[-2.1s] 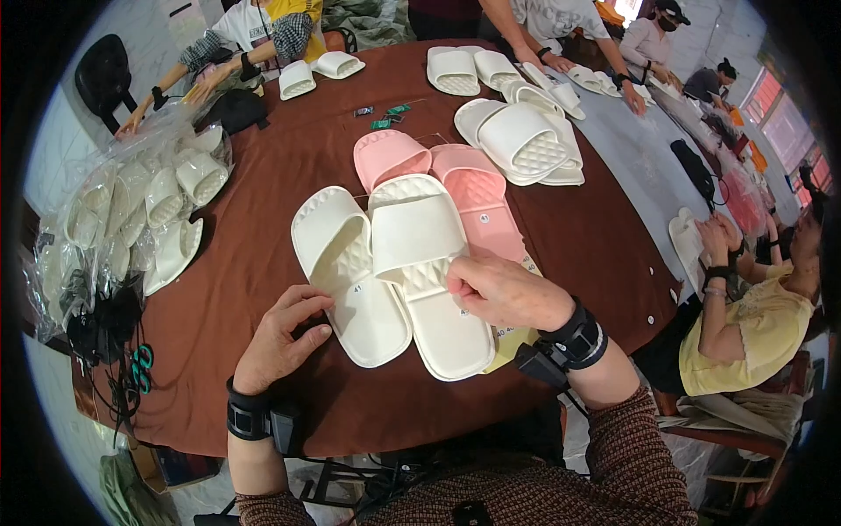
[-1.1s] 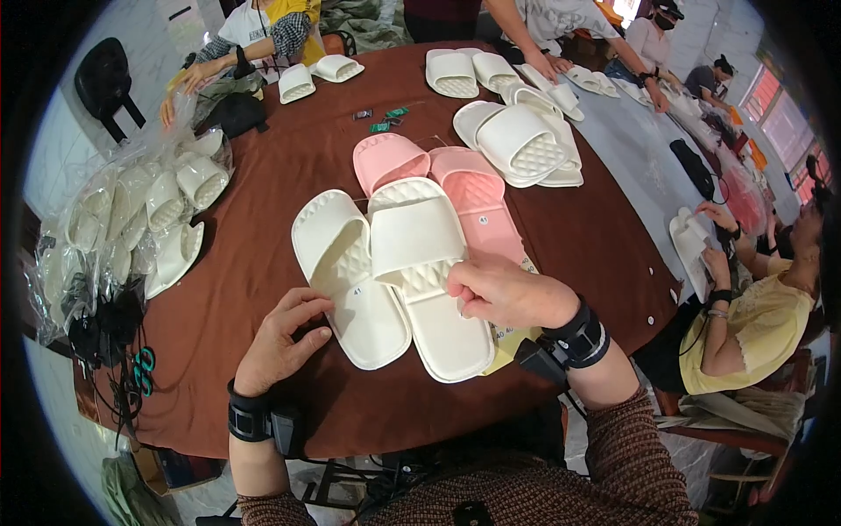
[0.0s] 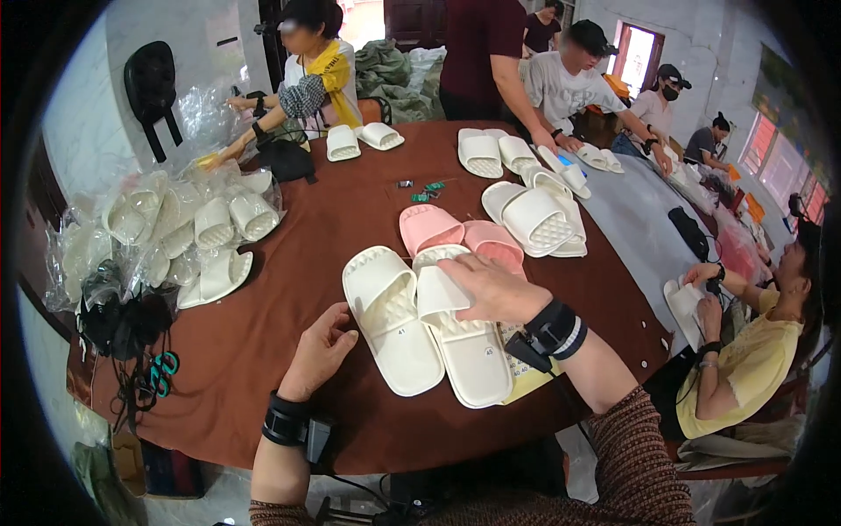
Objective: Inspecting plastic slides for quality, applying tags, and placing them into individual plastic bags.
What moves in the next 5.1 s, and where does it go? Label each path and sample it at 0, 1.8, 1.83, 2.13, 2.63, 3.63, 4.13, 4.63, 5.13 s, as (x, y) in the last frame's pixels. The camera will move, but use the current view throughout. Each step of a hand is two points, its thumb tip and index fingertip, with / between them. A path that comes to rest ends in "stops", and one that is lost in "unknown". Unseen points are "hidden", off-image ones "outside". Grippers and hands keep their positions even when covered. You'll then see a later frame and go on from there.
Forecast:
white slide sandal: (392, 320) (621, 303) (614, 306) (601, 305) (591, 272) (576, 249) stops
white slide sandal: (461, 325) (682, 218) (679, 222) (666, 225) (641, 265) (618, 310) (607, 305) stops
left hand: (354, 335)/(351, 308) (350, 335)/(352, 323) (350, 335)/(353, 323) (348, 336)/(350, 324) (348, 337)/(351, 325) (354, 335)/(358, 324) (365, 335)/(367, 322) (371, 333)/(369, 315) (257, 299)/(245, 280)
right hand: (460, 313)/(445, 262) (676, 198)/(703, 160) (677, 201)/(703, 165) (667, 203)/(693, 171) (638, 251)/(648, 216) (620, 293)/(623, 264) (619, 287)/(622, 256) (584, 303)/(574, 270) (478, 338)/(464, 331)

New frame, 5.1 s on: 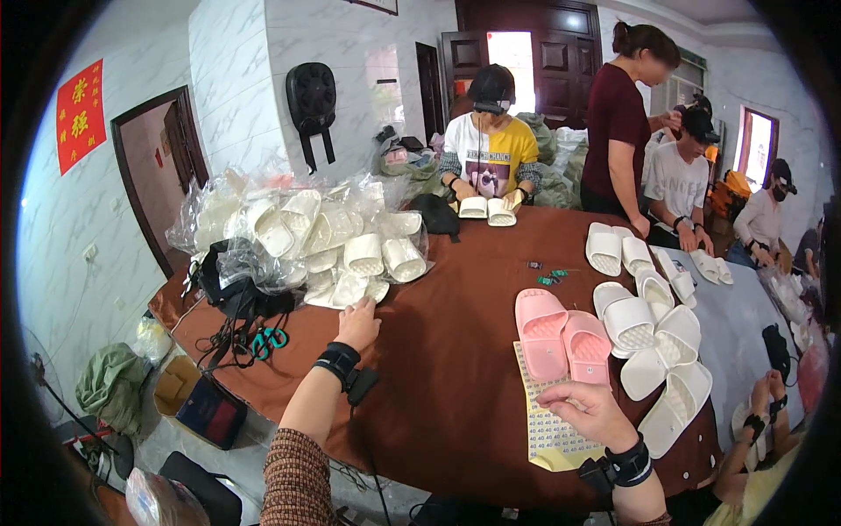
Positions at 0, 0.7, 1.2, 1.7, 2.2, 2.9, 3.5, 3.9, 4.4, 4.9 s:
white slide, size 41: (346, 292) (346, 296) (380, 346) (446, 394) (446, 394) (456, 410) (475, 367) (543, 365) (551, 372) (549, 371)
white slide, size 38: hidden hidden (372, 292) (436, 320) (432, 329) (439, 352) (444, 330) (501, 335) (496, 344) (491, 350)
left hand: (378, 321)/(373, 302) (372, 315)/(370, 312) (419, 363)/(415, 360) (435, 360)/(440, 341) (411, 345)/(406, 318) (416, 394)/(428, 359) (426, 394)/(426, 344) (497, 395)/(492, 351) (472, 375)/(476, 345) (470, 383)/(473, 351)
right hand: (553, 406)/(543, 397) (566, 400)/(558, 396) (565, 400)/(558, 397) (561, 394)/(554, 390) (555, 398)/(546, 395) (548, 404)/(540, 400) (530, 408)/(527, 395) (546, 393)/(551, 363) (567, 386)/(563, 362) (566, 387)/(566, 365)

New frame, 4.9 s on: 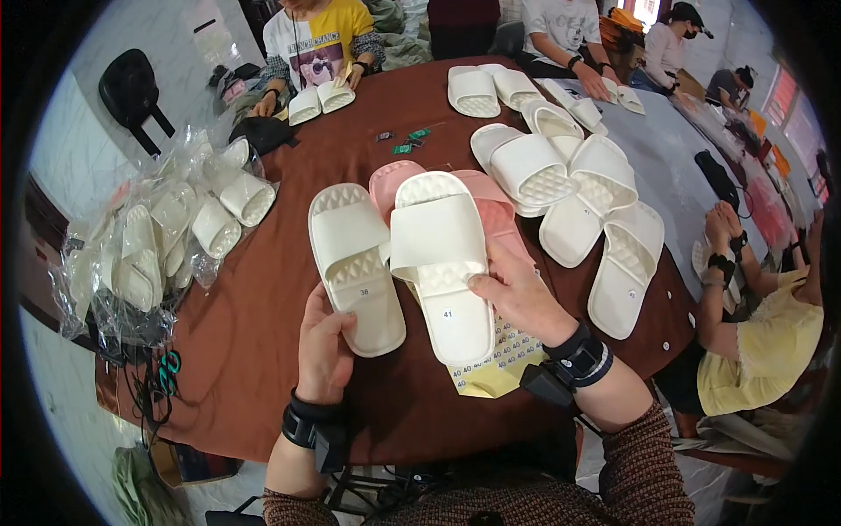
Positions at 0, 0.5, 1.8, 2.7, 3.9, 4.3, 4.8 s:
white slide, size 41: (442, 264) (450, 276) (435, 283) (435, 284) (436, 288) stops
left hand: (350, 320)/(340, 275) (350, 321)/(339, 275) (425, 362)/(437, 338) stops
right hand: (471, 282)/(460, 250) (478, 272)/(474, 229) (459, 324)/(441, 310) (454, 321)/(436, 309) (458, 323)/(445, 312) (461, 321)/(450, 309) (476, 316)/(465, 303)

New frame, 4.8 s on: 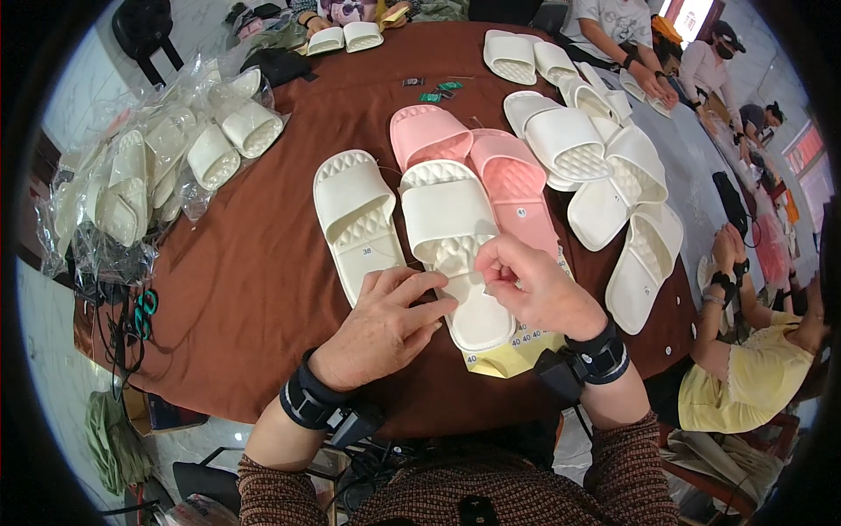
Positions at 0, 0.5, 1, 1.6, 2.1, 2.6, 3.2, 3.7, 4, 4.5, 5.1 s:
right hand: (492, 285)/(483, 268) (495, 282)/(491, 269) (493, 283)/(490, 270) (493, 274)/(494, 261) (487, 273)/(494, 258) (490, 271)/(495, 256) (518, 204)/(521, 196) (517, 196)/(514, 195) (500, 188)/(497, 185) (515, 181)/(504, 182) (492, 211)/(496, 208)

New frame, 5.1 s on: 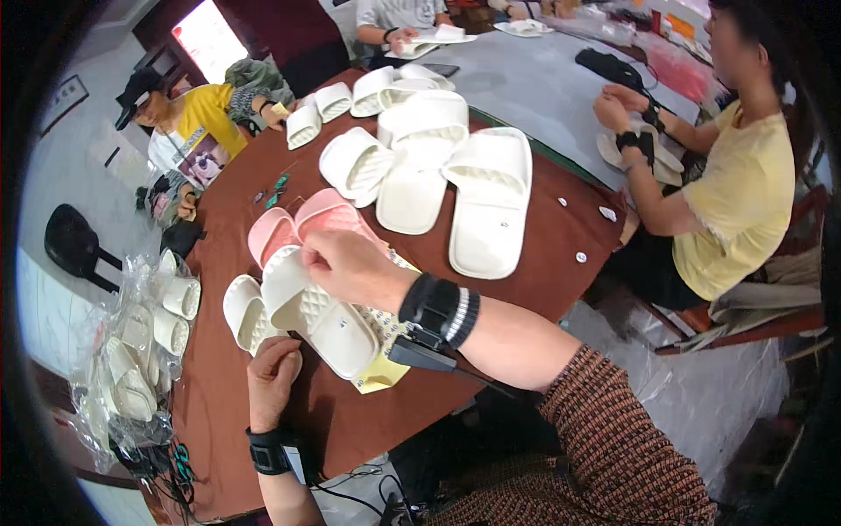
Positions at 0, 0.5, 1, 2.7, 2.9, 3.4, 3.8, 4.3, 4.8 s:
white slide, size 41: (315, 313) (315, 313) (315, 313) (314, 324) (320, 311) (305, 294) (303, 275) (326, 286) (321, 279)
white slide, size 38: (252, 320) (252, 320) (252, 320) (258, 329) (263, 332) (249, 330) (271, 333) (279, 339) (283, 338)
left hand: (293, 356)/(296, 346) (300, 359)/(301, 346) (302, 359)/(304, 348) (264, 346)/(256, 328) (261, 352)/(250, 324) (246, 361)/(233, 322) (260, 362)/(251, 318) (264, 363)/(259, 323) (264, 362)/(261, 325)
right hand: (310, 265)/(313, 260) (315, 268)/(320, 262) (320, 273)/(323, 266) (339, 295)/(324, 270) (340, 286)/(325, 256) (334, 270)/(322, 235) (329, 249)/(323, 218) (342, 263)/(333, 228) (325, 254)/(322, 227)

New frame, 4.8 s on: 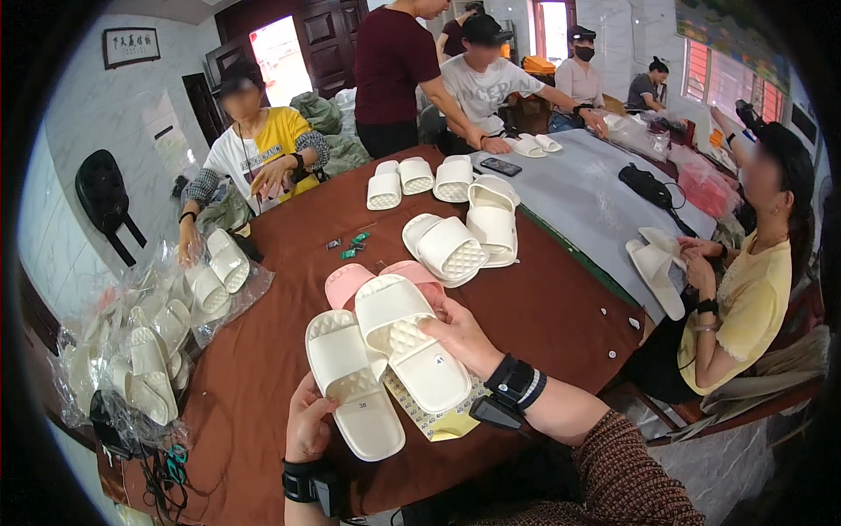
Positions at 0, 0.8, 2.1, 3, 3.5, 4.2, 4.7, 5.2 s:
white slide, size 41: (411, 342) (414, 335) (409, 325) (541, 277) (576, 269) stops
white slide, size 38: (352, 383) (365, 385) (386, 398) (505, 316) (522, 310) stops
bagged pair of white slides: (143, 376) (143, 376) (143, 376) (143, 376) (143, 376) (161, 394) (249, 425) (283, 399)
left hand: (334, 401)/(335, 367) (362, 397)/(360, 360) (356, 406)/(360, 371) (321, 391)/(325, 373) (204, 395)/(190, 391) (178, 399)/(184, 397) (357, 438)/(363, 422) (210, 402)/(208, 396)
right hand: (419, 322)/(414, 297) (434, 313)/(412, 317) (423, 309)/(404, 303) (558, 270)/(557, 264) (594, 246)/(591, 227) (516, 292)/(502, 269) (440, 356)/(422, 338) (397, 458)/(384, 450)

